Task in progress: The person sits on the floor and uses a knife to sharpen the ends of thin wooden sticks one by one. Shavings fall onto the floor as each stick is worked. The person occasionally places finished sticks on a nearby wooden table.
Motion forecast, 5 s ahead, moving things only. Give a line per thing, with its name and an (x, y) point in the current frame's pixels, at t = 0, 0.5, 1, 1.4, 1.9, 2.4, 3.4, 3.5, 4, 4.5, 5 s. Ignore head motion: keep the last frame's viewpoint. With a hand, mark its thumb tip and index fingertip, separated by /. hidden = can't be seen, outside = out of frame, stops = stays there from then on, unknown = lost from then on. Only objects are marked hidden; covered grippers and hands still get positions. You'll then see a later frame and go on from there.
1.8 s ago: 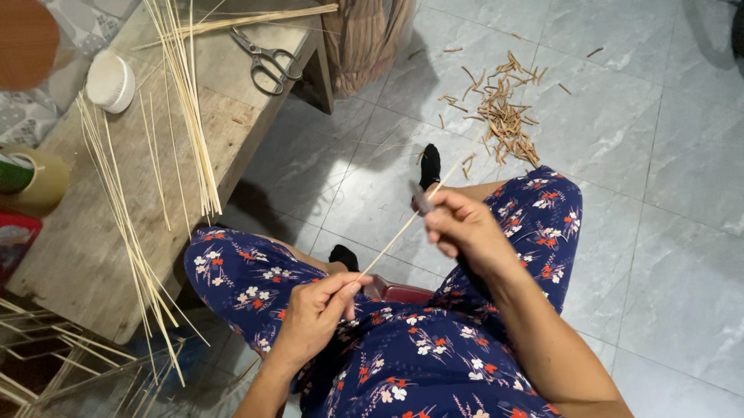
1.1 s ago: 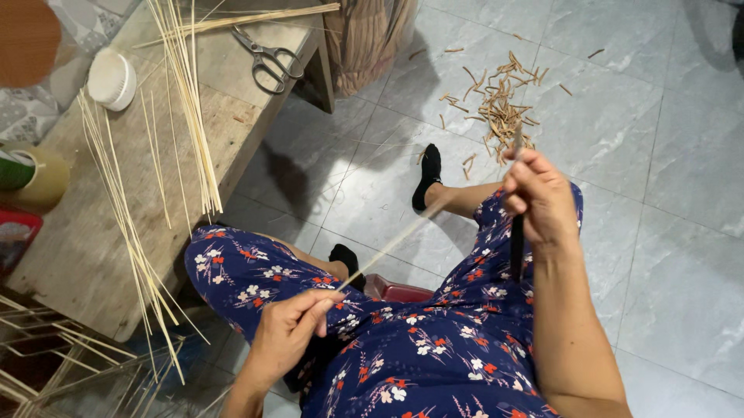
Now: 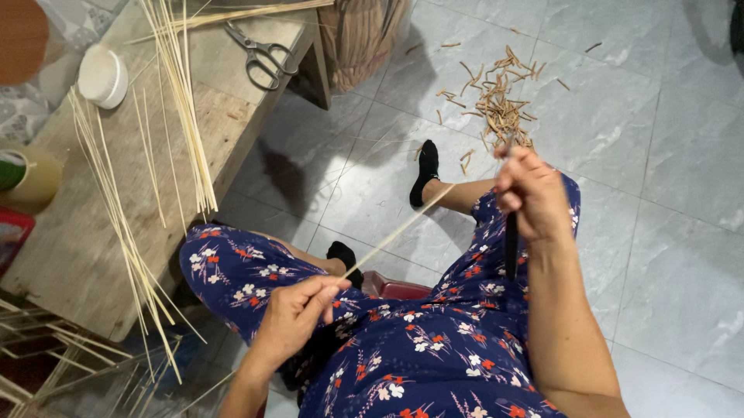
black-handled knife: (511, 207) (461, 229) (451, 240) (423, 243) (442, 237) (429, 238) (442, 238) (446, 227) (466, 218) (446, 225) (476, 209)
thin wooden stick: (346, 275) (357, 227) (152, 117) (327, 189) (459, 179) (426, 196) (380, 253) (374, 260) (358, 274) (366, 266) (336, 269)
left hand: (335, 285)/(348, 279) (350, 245)/(366, 239) (121, 113)/(120, 101) (300, 190)/(305, 183) (374, 240)/(371, 225) (382, 247)/(389, 240) (363, 269)/(371, 262) (359, 273)/(366, 268) (343, 287)/(350, 283) (364, 272)/(375, 264) (334, 279)/(342, 271)
right hand: (511, 158)/(501, 151) (444, 193)/(430, 167) (439, 218)/(417, 203) (412, 230)/(395, 191) (430, 215)/(408, 201) (413, 226)/(404, 209) (425, 211)/(419, 206) (430, 206)/(425, 202) (454, 189)/(450, 185) (430, 204)/(426, 204) (460, 174)/(454, 171)

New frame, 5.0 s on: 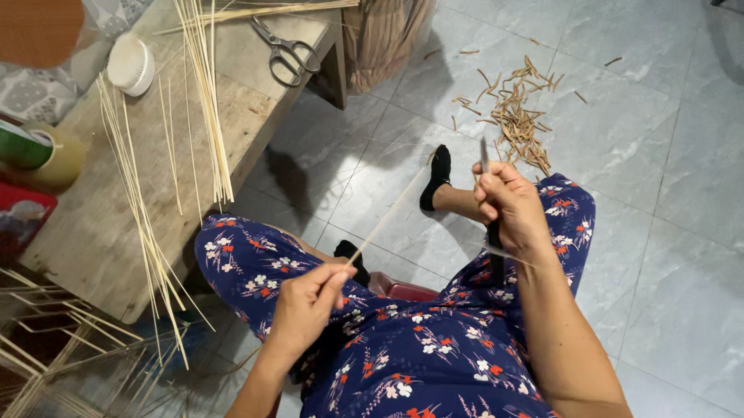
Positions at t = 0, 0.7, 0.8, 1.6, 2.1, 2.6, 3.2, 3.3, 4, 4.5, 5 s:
black-handled knife: (491, 211) (423, 249) (442, 241) (439, 251) (440, 243) (436, 241) (434, 241) (435, 241) (456, 233) (486, 227) (449, 246)
thin wooden stick: (349, 262) (373, 248) (372, 248) (367, 219) (416, 198) (419, 194) (415, 196) (416, 196) (438, 185) (468, 175) (408, 247)
left hand: (346, 271)/(355, 264) (376, 253)/(386, 247) (369, 256)/(378, 249) (369, 233)/(375, 226) (376, 268)/(360, 228) (355, 282)/(339, 239) (353, 284)/(339, 240) (352, 285)/(338, 241) (359, 283)/(341, 227) (400, 247)/(412, 237) (405, 252)/(422, 255)
right hand: (477, 176)/(471, 172) (400, 235)/(385, 218) (416, 215)/(403, 198) (413, 231)/(398, 207) (421, 215)/(406, 201) (417, 216)/(403, 204) (416, 217)/(401, 205) (416, 217)/(401, 205) (441, 205)/(425, 186) (480, 191)/(460, 169) (420, 219)/(421, 196)

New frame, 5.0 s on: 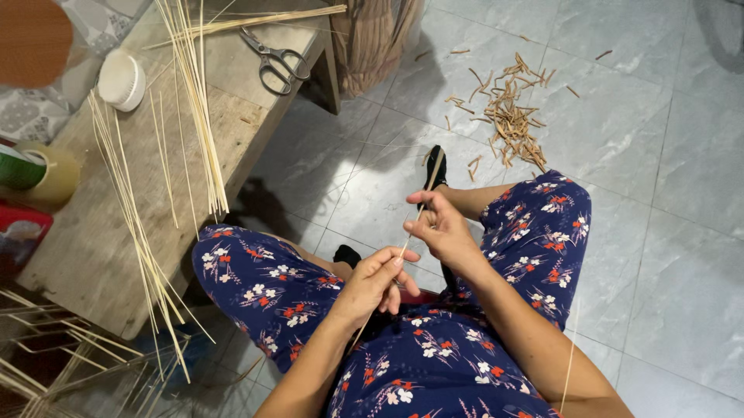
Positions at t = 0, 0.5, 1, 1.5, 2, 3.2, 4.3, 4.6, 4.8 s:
black-handled knife: (442, 250) (437, 243) (482, 210) (546, 210) (521, 211) (445, 241) (414, 243) (431, 209) (434, 235)
thin wooden stick: (401, 252) (402, 244) (442, 209) (435, 203) (269, 210) (403, 164) (301, 171) (332, 193) (365, 195)
left hand: (397, 258)/(415, 259) (399, 258)/(414, 255) (376, 283)/(390, 285) (277, 275)/(292, 274) (243, 267)/(256, 266) (387, 215)/(377, 186) (301, 129)/(288, 105) (342, 171)/(334, 148) (367, 194)/(362, 173)
right hand: (411, 224)/(412, 200) (416, 212)/(411, 214) (470, 185)/(473, 186) (561, 169)/(561, 173) (529, 169)/(523, 170) (407, 218)/(403, 216) (392, 240)/(384, 230) (430, 192)/(410, 186) (433, 218)/(412, 179)

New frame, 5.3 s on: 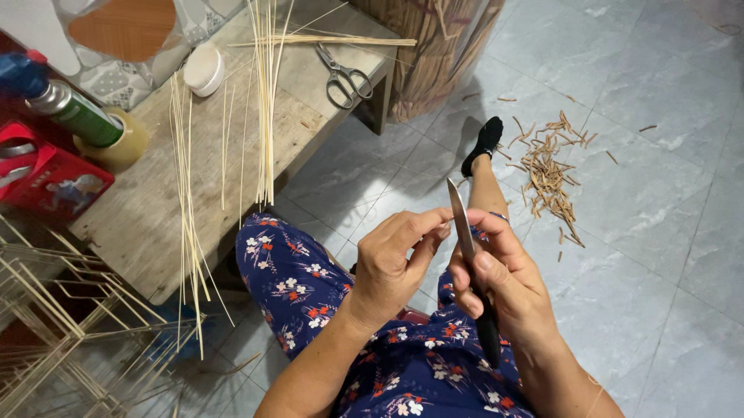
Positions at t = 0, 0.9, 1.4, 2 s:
left hand: (440, 231)/(446, 210) (425, 228)/(442, 211) (429, 229)/(438, 221) (429, 225)/(425, 210)
right hand: (484, 255)/(466, 217) (474, 257)/(456, 220) (473, 253)/(458, 218) (460, 249)/(444, 217)

